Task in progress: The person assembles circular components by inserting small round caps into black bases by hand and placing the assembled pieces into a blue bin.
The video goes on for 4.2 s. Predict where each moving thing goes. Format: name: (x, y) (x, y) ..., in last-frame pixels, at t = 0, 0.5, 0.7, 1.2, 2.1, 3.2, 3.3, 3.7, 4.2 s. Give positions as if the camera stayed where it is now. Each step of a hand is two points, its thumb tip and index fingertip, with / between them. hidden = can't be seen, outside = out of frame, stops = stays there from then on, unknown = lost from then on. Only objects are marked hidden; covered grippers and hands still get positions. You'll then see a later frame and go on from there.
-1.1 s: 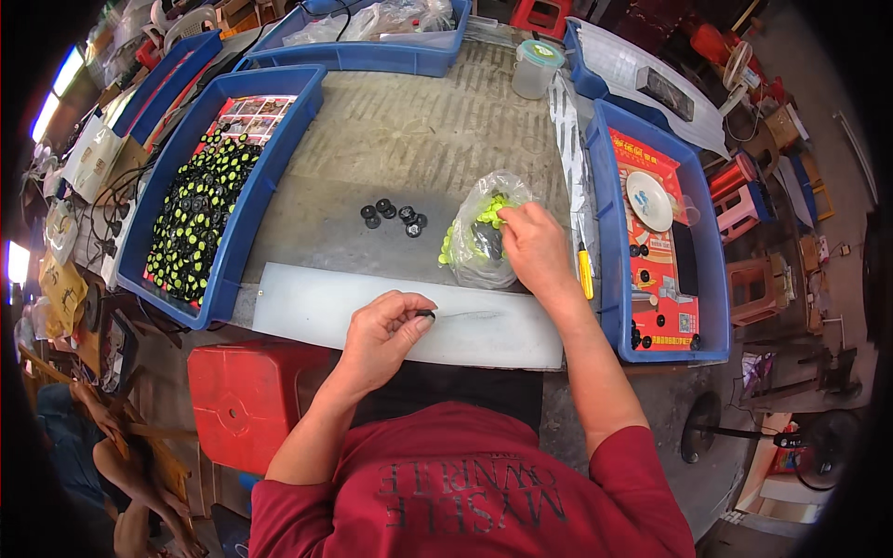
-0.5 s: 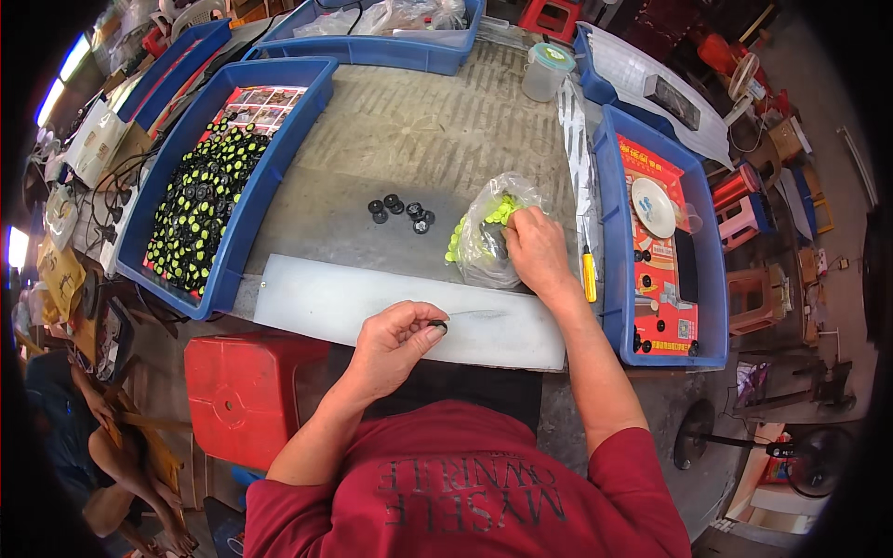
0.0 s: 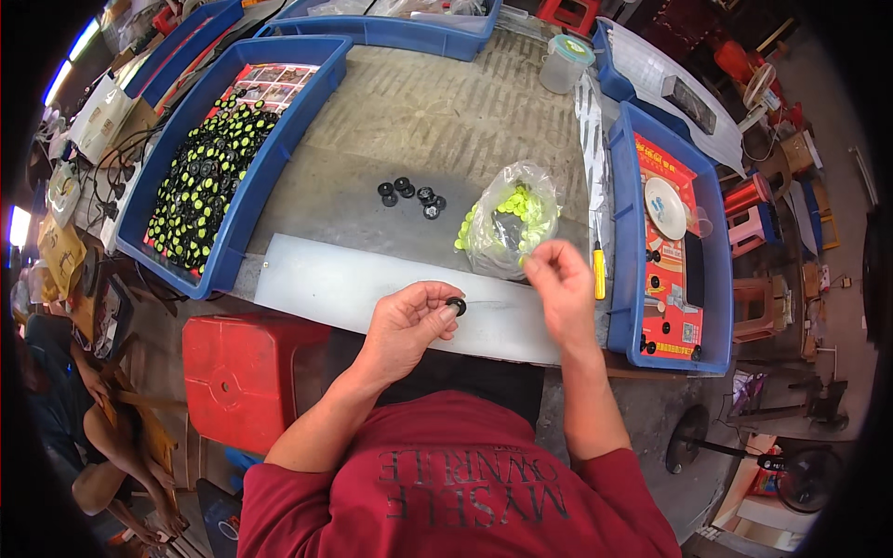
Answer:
black round base: (456, 306) (472, 316) stops
small lime-green round cap: (523, 259) (478, 315) (479, 316) (479, 322) (488, 318) (481, 323) stops
left hand: (455, 309)/(461, 296) (469, 319)/(475, 305) (470, 321)/(476, 308) (472, 324)/(477, 313) (462, 316)/(467, 306) (470, 328)/(477, 304) stops
right hand: (528, 258)/(533, 259) (485, 313)/(491, 312) (485, 314)/(490, 312) (487, 319)/(487, 320) (500, 312)/(494, 317) (492, 318)/(488, 320) stops

